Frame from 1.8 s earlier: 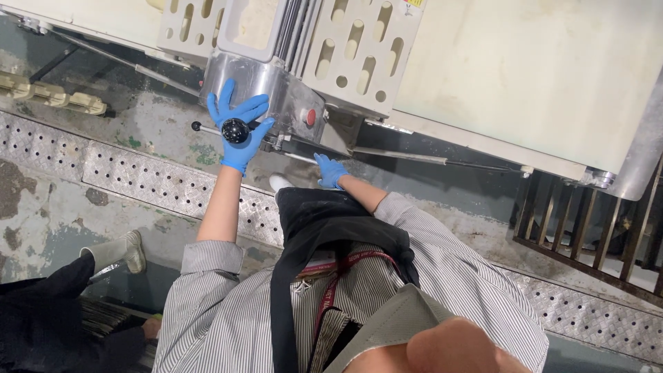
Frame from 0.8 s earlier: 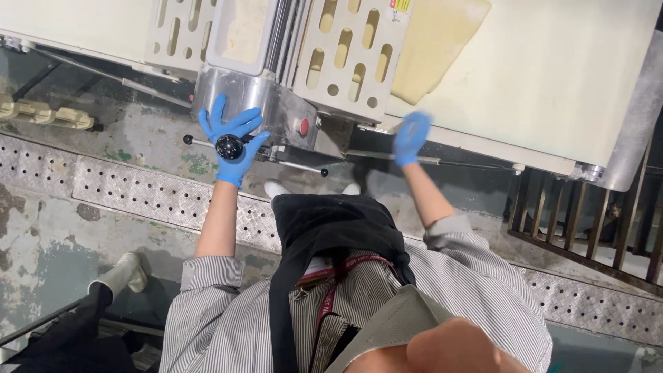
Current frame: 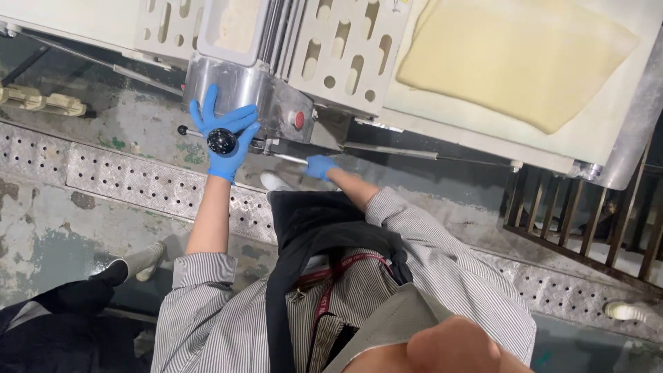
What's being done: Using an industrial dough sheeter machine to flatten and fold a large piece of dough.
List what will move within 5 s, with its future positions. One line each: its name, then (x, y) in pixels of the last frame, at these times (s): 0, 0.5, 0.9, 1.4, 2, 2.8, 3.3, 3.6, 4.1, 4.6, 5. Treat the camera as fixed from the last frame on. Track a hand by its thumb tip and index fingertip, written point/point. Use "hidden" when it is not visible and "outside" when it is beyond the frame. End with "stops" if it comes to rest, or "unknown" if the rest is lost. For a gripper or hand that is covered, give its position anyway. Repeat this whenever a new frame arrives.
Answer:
pale yellow dough sheet: (508, 57) (508, 57) (472, 43) (443, 20) (426, 50) stops
lever with large black ball knob: (221, 141) (231, 147) (231, 150) (232, 146) (234, 149) (231, 146) (232, 146) (232, 146) (241, 149) stops
left hand: (261, 128)/(258, 118) (263, 125)/(267, 118) (261, 128)/(265, 123) (263, 128)/(266, 125) (265, 126)/(262, 120) (268, 132)/(261, 119) (268, 131)/(262, 119) (265, 132)/(264, 129) (265, 128)/(267, 120) (262, 128)/(265, 119) (267, 140)/(272, 129)
right hand: (301, 177)/(306, 162) (423, 111)/(423, 109) (539, 54)/(543, 63) (516, 16)/(517, 23) (387, 119)/(395, 98) (308, 172)/(302, 166) (310, 172)/(304, 165) (314, 172)/(309, 165) (313, 179)/(306, 156) (312, 187)/(304, 155) (313, 186)/(304, 155)

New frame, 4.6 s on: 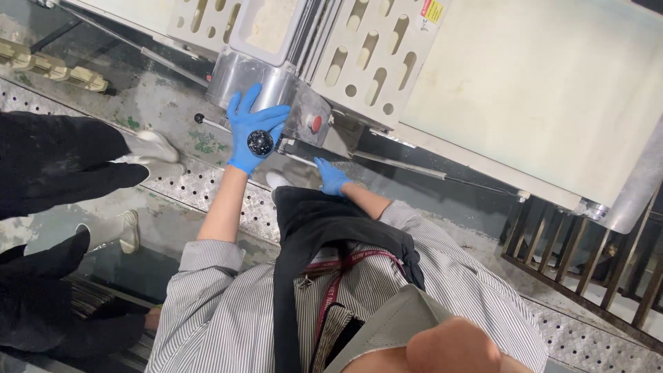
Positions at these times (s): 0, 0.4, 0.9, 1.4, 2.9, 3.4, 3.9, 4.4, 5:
left hand: (282, 124)/(287, 116) (286, 136)/(292, 126) (286, 132)/(291, 127) (289, 133)/(293, 127) (290, 134)/(290, 137) (289, 132)/(288, 139) (288, 133)/(291, 137) stops

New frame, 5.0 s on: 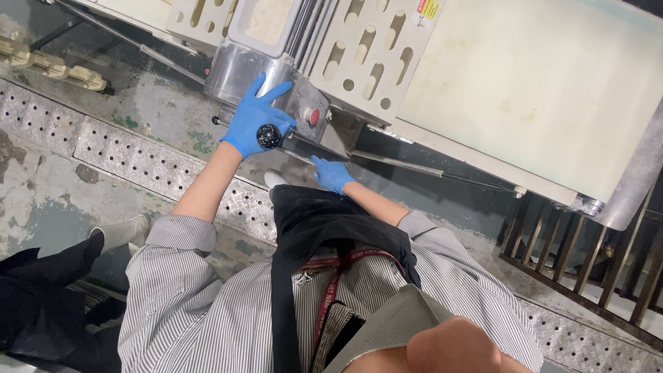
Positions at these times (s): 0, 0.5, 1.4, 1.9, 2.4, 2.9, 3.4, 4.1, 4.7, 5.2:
lever with large black ball knob: (269, 136) (276, 140) (276, 141) (274, 140) (274, 141) (276, 139) (276, 139) (282, 141) (283, 141) (286, 136)
metal control bar with two small black knobs: (273, 146) (262, 140) stops
left hand: (287, 124)/(288, 128) (291, 132)/(288, 130) (291, 133)/(288, 131) (288, 138)/(287, 135) (285, 134)/(288, 132) (284, 134)/(288, 129) (282, 136)/(287, 130) (281, 134)/(279, 117) (265, 142)/(262, 112) (284, 126)/(294, 119)

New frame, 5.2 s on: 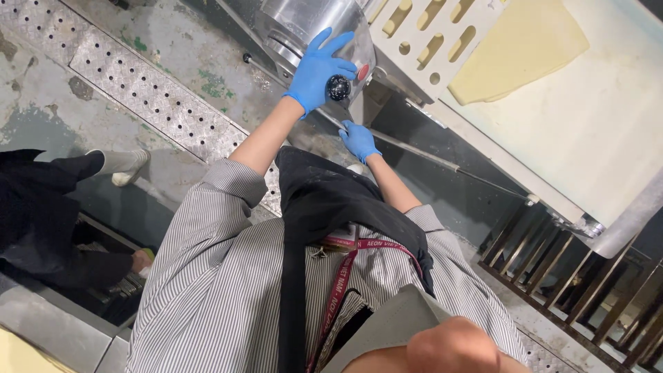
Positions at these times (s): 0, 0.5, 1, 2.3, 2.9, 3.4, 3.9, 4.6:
metal control bar with two small black knobs: (299, 95) (300, 95) (300, 95) (293, 90) (288, 88) (289, 82) (280, 72) (280, 72)
right hand: (339, 130)/(341, 122) (339, 130)/(341, 122) (340, 130)/(342, 123) (343, 136)/(343, 128) (341, 133)/(341, 125) (342, 129)/(344, 114) outside outside

